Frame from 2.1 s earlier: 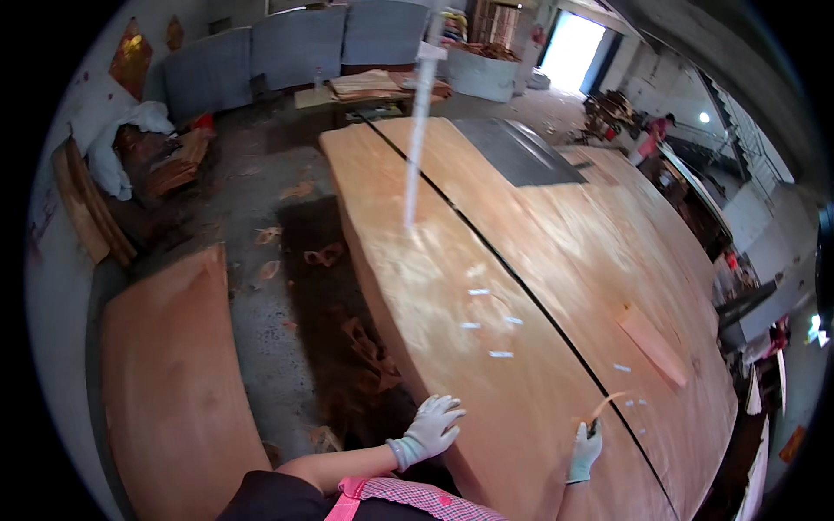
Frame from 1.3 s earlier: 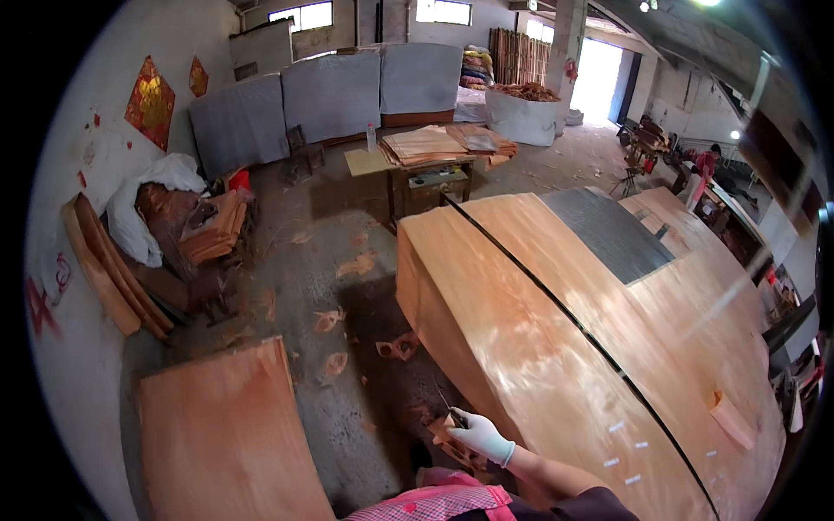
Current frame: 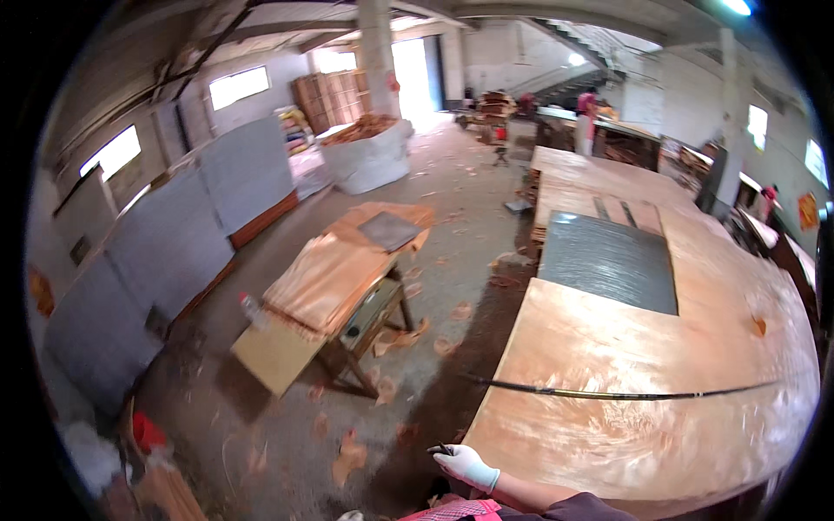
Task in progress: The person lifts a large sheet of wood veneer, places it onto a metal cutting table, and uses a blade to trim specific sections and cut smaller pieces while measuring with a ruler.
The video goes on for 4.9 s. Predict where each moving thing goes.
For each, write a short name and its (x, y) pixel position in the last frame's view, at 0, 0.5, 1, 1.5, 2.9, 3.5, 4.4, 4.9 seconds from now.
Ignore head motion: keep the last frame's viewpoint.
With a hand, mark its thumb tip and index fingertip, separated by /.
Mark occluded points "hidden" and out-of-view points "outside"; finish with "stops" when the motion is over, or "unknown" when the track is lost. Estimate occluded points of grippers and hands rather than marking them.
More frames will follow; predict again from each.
long black rod: (639, 396) (661, 378) (632, 371) (652, 378) (679, 406) hidden hidden hidden
large veneer sheet with taped patch: (639, 397) (639, 397) (639, 397) (647, 406) (665, 411) (660, 460) outside hidden
small dark knife: (440, 451) (502, 417) hidden hidden hidden (428, 474) outside outside
left hand: (358, 509)/(356, 509) (454, 396)/(457, 366) (476, 381)/(480, 386) (471, 376)/(462, 376) (451, 417)/(441, 425) (452, 414)/(444, 419) (402, 501)/(399, 502) outside
right hand: (433, 457)/(430, 460) (496, 419)/(497, 410) (481, 483)/(476, 491) (457, 493)/(447, 496) (554, 476)/(548, 479) (444, 488)/(438, 477) outside unknown

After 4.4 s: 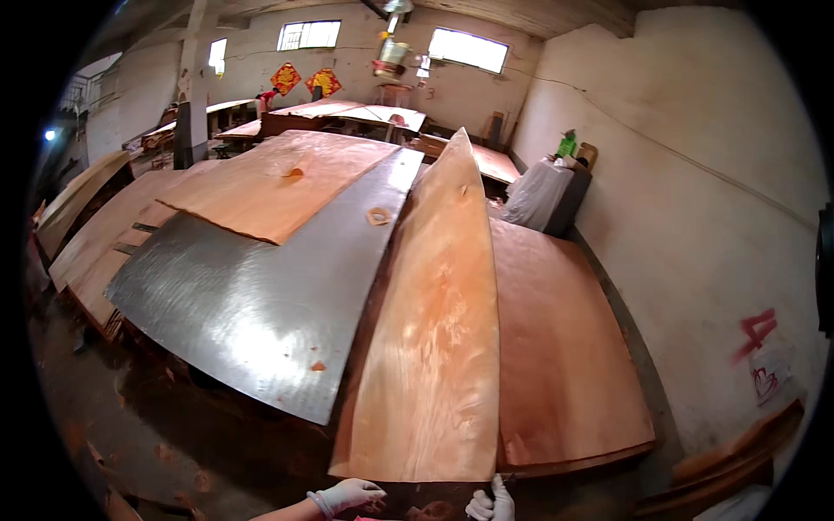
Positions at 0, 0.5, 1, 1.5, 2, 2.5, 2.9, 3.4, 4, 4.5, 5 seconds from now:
long black rod: hidden (614, 470) (645, 448) (666, 432) (663, 437) (661, 441) (659, 443) hidden hidden hidden hidden
large veneer sheet with taped patch: (437, 293) (539, 309) (568, 315) (603, 322) (615, 328) (604, 332) (597, 362) (584, 380) (585, 367) (588, 360) (584, 370)
small dark knife: (502, 498) (603, 486) (648, 447) (671, 423) hidden hidden hidden hidden hidden hidden hidden
left hand: (384, 493)/(387, 497) (400, 465)/(414, 474) (405, 456)/(417, 445) (463, 443)/(467, 438) (509, 449)/(515, 449) (517, 451)/(514, 448) (531, 461)/(524, 462) (526, 477)/(524, 480) (515, 485)/(512, 488) stops
right hand: (500, 474)/(492, 501) (619, 438)/(620, 438) (646, 433)/(649, 447) (666, 421)/(668, 433) (669, 417)/(670, 426) (657, 415)/(657, 423) (653, 422)/(653, 429) (649, 434)/(649, 440) (645, 438)/(644, 444) stops

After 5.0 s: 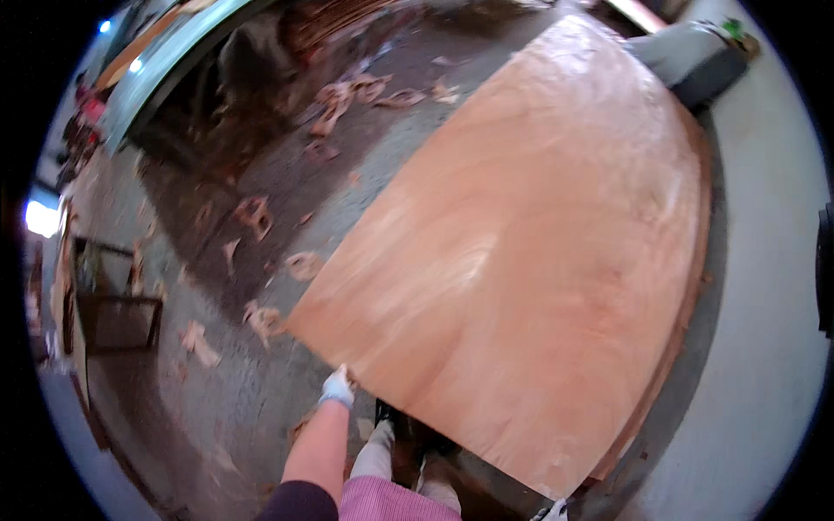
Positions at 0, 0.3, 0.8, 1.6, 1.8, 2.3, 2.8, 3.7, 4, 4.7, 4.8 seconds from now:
long black rod: hidden hidden hidden hidden hidden (518, 518) (514, 517) (666, 410) (680, 277) (566, 39) outside
large veneer sheet with taped patch: (534, 247) (514, 258) (500, 263) (480, 264) (494, 277) (503, 293) (528, 278) (600, 260) (589, 182) stops
left hand: (342, 365)/(347, 365) (340, 361)/(345, 363) (310, 324)/(307, 334) (305, 327)/(309, 331) (333, 347)/(332, 350) (335, 353)/(336, 353) (392, 383)/(388, 355) (389, 398)/(375, 377) (327, 446)/(328, 440) (183, 379)/(189, 380) (168, 360)/(175, 360)
right hand: (562, 498)/(551, 506) (567, 493)/(553, 503) (575, 496)/(561, 510) (564, 485)/(548, 496) (564, 489)/(554, 493) (556, 486)/(543, 492) (550, 490)/(541, 488) outside (561, 493)/(548, 496) (422, 340)/(402, 349) (372, 298)/(356, 309)

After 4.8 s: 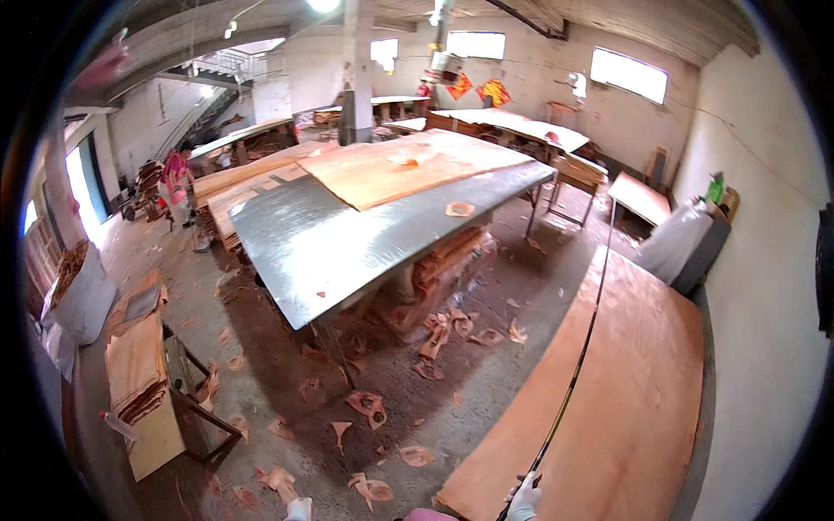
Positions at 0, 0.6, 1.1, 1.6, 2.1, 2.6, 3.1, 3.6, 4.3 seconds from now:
long black rod: (593, 319) (430, 210) (396, 210) (352, 172) (326, 184) (329, 189) (316, 189) (342, 176) (358, 217)
large veneer sheet with knot hole: (410, 164) (410, 164) (410, 164) (410, 164) (410, 164) (398, 174) (399, 159) (401, 186) (401, 220)
small dark knife: hidden hidden (394, 282) (370, 223) (363, 217) (365, 208) (368, 169) (422, 258) (420, 378)
left hand: (317, 505)/(316, 506) (330, 382)/(331, 380) (335, 350)/(332, 359) (331, 300)/(329, 307) (335, 286)/(336, 294) (342, 293)/(342, 299) (331, 306)/(330, 312) (316, 289)/(316, 297) (289, 340)/(290, 352)
right hand: (535, 472)/(521, 479) (405, 331)/(395, 339) (384, 288)/(384, 290) (368, 226)/(368, 229) (363, 219)/(364, 218) (363, 212)/(365, 217) (360, 174)/(359, 175) (414, 261)/(414, 266) (410, 383)/(408, 387)

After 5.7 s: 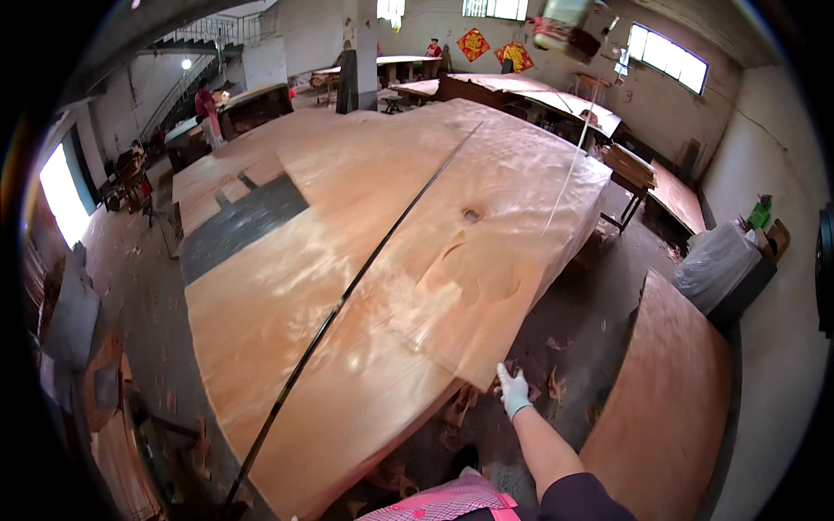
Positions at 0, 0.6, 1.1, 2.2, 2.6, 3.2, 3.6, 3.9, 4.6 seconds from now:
small curled veneer piece: (463, 310) (483, 250) (508, 267) (508, 267) (508, 267) (500, 276) (500, 277) (522, 261) (512, 245)
small dark knife: (509, 369) (515, 271) (541, 266) (570, 268) (578, 275) (514, 240) (483, 245) (502, 219) (488, 220)
left hand: (298, 515)/(301, 520) (376, 422)/(357, 414) (488, 345)/(487, 351) (487, 360)/(493, 368) (476, 378)/(483, 386) (487, 335)/(467, 347) (497, 330)/(474, 344) (519, 305)/(499, 309) (497, 240)/(490, 242)
right hand: (505, 367)/(517, 370) (503, 271)/(504, 269) (539, 260)/(534, 274) (565, 267)/(566, 279) (573, 278)/(581, 290) (515, 243)/(506, 240) (492, 242)/(488, 240) (508, 219)/(506, 221) (494, 217)/(493, 219)

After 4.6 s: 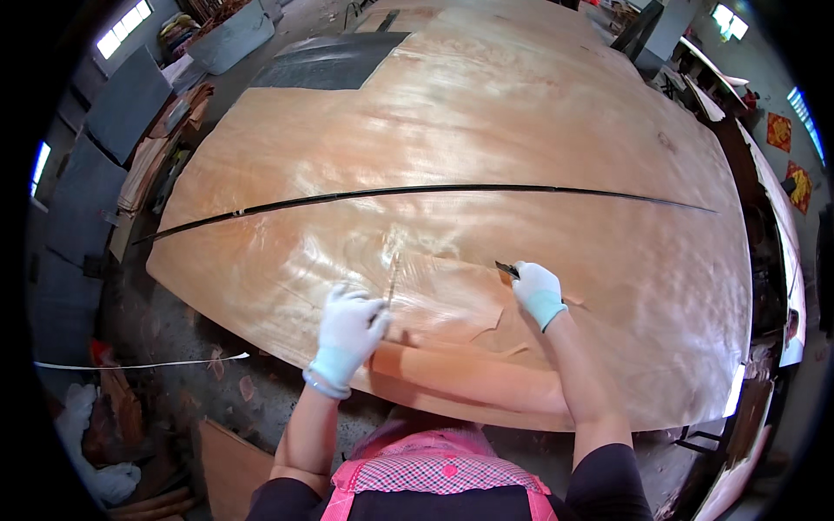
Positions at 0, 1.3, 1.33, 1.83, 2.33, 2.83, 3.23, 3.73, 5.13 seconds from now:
small curled veneer piece: (463, 332) (470, 345) (470, 345) (462, 360) (462, 360) (462, 360) (462, 360) (462, 360) (293, 333)
small dark knife: (507, 270) (413, 291) (414, 293) hidden hidden hidden (524, 286) (486, 294) (467, 288)
oval veneer patch: hidden hidden hidden hidden (458, 294) (458, 294) (458, 294) (440, 294) (444, 278)
left hand: (392, 310)/(388, 299) (405, 290)/(399, 269) (404, 291)/(398, 270) (427, 293)/(385, 263) (425, 296)/(391, 265) (420, 295)/(433, 269) (418, 294)/(429, 266) (420, 291)/(381, 259) (216, 355)/(213, 343)
right hand: (516, 277)/(516, 276) (428, 310)/(423, 284) (429, 312)/(423, 286) (545, 290)/(516, 294) (434, 273)/(411, 274) (507, 306)/(482, 279) (525, 311)/(532, 275) (490, 322)/(481, 320) (469, 294)/(474, 294)

